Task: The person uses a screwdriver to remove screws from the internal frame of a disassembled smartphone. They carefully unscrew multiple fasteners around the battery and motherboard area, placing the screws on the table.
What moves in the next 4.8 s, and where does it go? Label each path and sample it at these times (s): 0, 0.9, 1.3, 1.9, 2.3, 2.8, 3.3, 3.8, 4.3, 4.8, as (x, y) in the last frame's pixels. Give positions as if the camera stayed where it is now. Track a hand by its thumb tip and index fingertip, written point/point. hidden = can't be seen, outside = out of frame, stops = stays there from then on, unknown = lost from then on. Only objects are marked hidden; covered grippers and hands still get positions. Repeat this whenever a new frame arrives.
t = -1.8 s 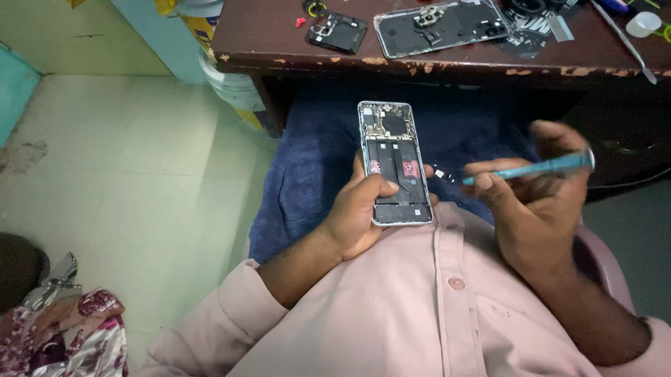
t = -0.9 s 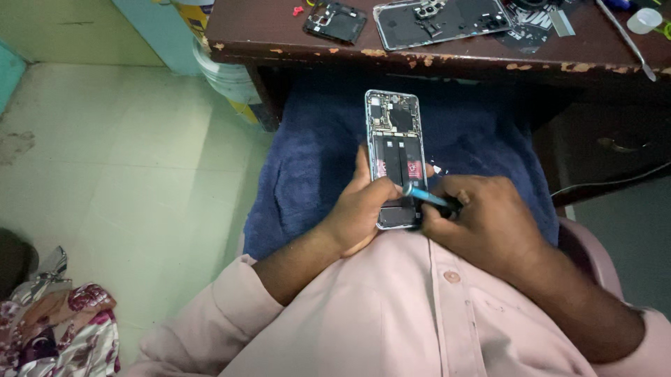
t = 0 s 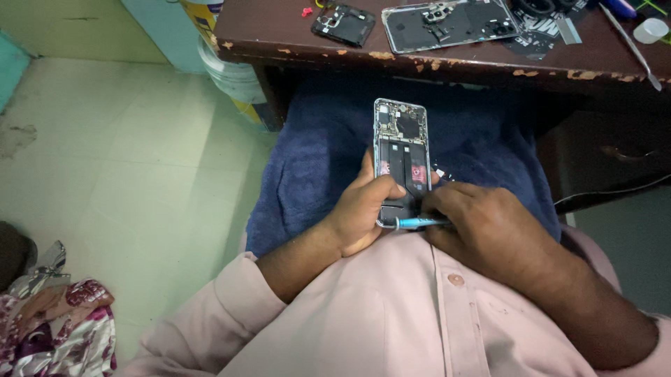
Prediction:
turquoise precision screwdriver: (436, 221) (456, 217) (450, 226) (449, 211) (429, 221) (448, 200) (446, 197) (424, 223) (453, 201) (437, 201)
right hand: (427, 234)/(431, 211) (438, 223)/(443, 207) (426, 236)/(438, 218) (426, 225)/(422, 211) (426, 232)/(417, 222) (426, 223)/(424, 221) (420, 224)/(425, 225) (426, 236)/(420, 217) (449, 215)/(448, 214) (427, 217)/(421, 204)

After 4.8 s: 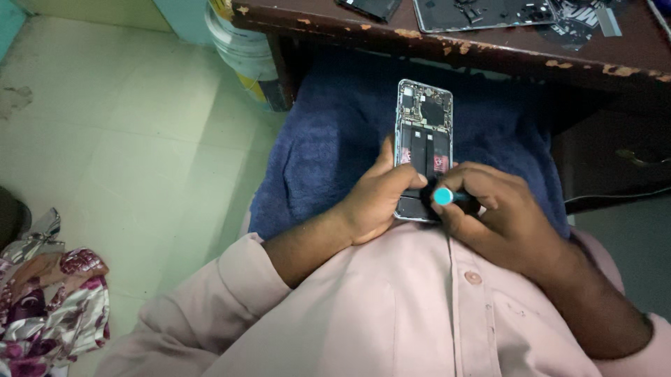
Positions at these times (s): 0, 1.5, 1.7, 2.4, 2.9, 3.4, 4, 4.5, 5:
turquoise precision screwdriver: (457, 198) (469, 183) (467, 178) (503, 196) (495, 194) (486, 205) (487, 204) (483, 207) (468, 198)
left hand: (416, 179)/(422, 131) (424, 194)/(431, 134) (422, 189)/(431, 130) (423, 188)/(433, 139) (425, 188)/(435, 136) (424, 185)/(432, 138) (426, 188)/(431, 136) (426, 188)/(431, 138) (409, 168)/(427, 127)
right hand: (444, 213)/(439, 200) (429, 209)/(449, 195) (445, 188)/(445, 191) (491, 200)/(554, 163) (478, 197)/(529, 164) (470, 213)/(508, 178) (475, 208)/(517, 177) (471, 213)/(506, 180) (444, 213)/(450, 186)

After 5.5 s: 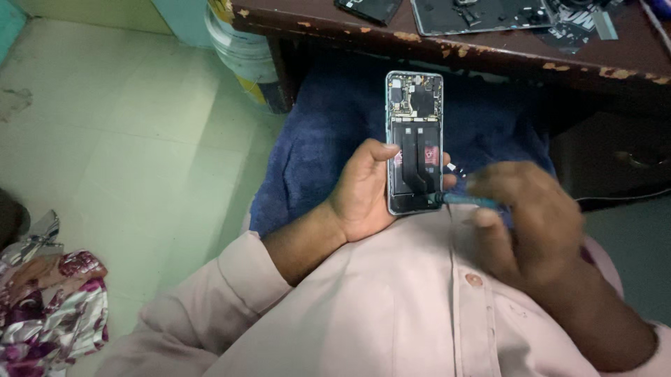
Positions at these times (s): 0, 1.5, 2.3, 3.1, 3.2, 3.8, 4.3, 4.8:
turquoise precision screwdriver: (472, 201) (454, 200) (455, 197) (451, 197) (450, 197) (453, 195) (591, 129) outside
left hand: (392, 146)/(437, 145) (392, 146)/(423, 142) (390, 146)/(423, 140) (390, 148)/(422, 139) (391, 148)/(423, 140) (394, 152)/(417, 133) (401, 152)/(421, 133) (402, 149)/(421, 126)
right hand: (473, 204)/(475, 190) (460, 201)/(455, 175) (472, 211)/(455, 173) (459, 208)/(449, 174) (460, 204)/(453, 175) (460, 192)/(457, 178) (554, 115)/(601, 86) (510, 1)/outside

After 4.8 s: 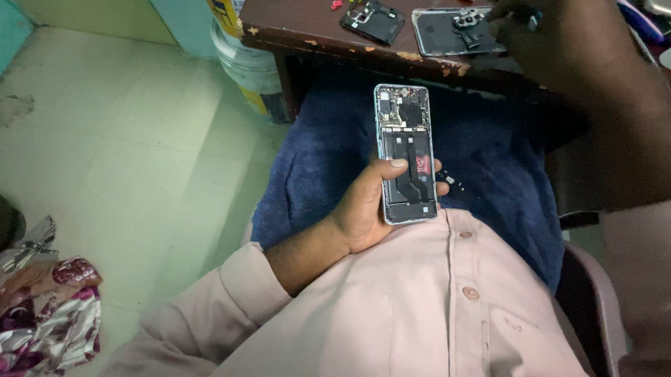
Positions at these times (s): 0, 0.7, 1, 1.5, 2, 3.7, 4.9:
turquoise precision screwdriver: (537, 18) hidden hidden hidden hidden hidden (484, 211)
left hand: (402, 164)/(420, 142) (401, 163)/(423, 148) (401, 163)/(422, 147) (400, 161)/(422, 145) (403, 159)/(425, 149) (401, 164)/(420, 146) (403, 194)/(419, 138)
right hand: (501, 30)/(498, 18) (483, 26)/(482, 24) (489, 32)/(495, 23) (480, 34)/(496, 33) (494, 32)/(498, 23) (510, 21)/(508, 38) (455, 211)/(456, 204)

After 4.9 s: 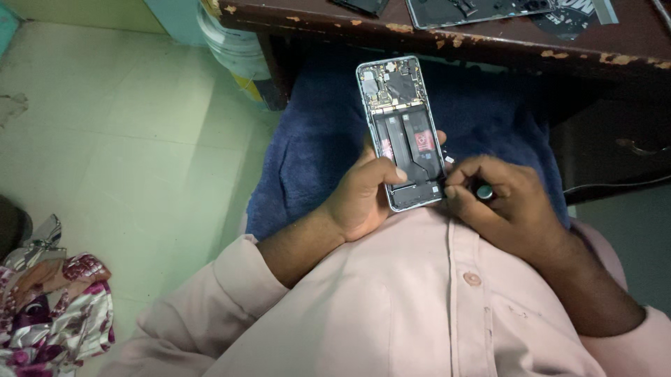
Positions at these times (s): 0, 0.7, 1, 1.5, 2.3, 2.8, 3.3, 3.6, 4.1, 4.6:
opened smartphone with exposed battery: (401, 134) (402, 129) (422, 131) (435, 135) (410, 137) (424, 134) (438, 136) (407, 135) (379, 152) (378, 147)
turquoise precision screwdriver: (484, 193) (490, 184) (483, 185) (479, 188) (478, 187) (474, 188) (474, 181) (480, 174) (513, 176) (513, 186)
left hand: (398, 177)/(414, 116) (410, 192)/(408, 113) (421, 201)/(424, 123) (424, 211)/(428, 118) (413, 196)/(407, 116) (420, 201)/(415, 117) (424, 208)/(426, 119) (418, 186)/(441, 135) (382, 151)/(417, 132) (383, 148)/(412, 144)
right hand: (454, 193)/(455, 186) (456, 184)/(451, 179) (453, 188)/(451, 183) (449, 191)/(450, 188) (448, 188)/(444, 184) (445, 194)/(446, 188) (448, 190)/(450, 185) (445, 191)/(457, 190) (471, 159)/(482, 158) (495, 182)/(512, 144)

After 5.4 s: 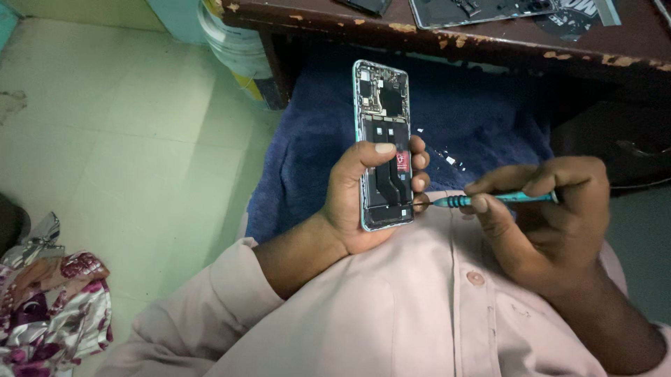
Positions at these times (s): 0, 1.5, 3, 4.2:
turquoise precision screwdriver: (485, 199) (478, 201) (475, 200) (471, 199)
right hand: (486, 200)/(532, 180) (499, 189)/(483, 161) (486, 187)/(473, 171) (480, 185)/(472, 170)

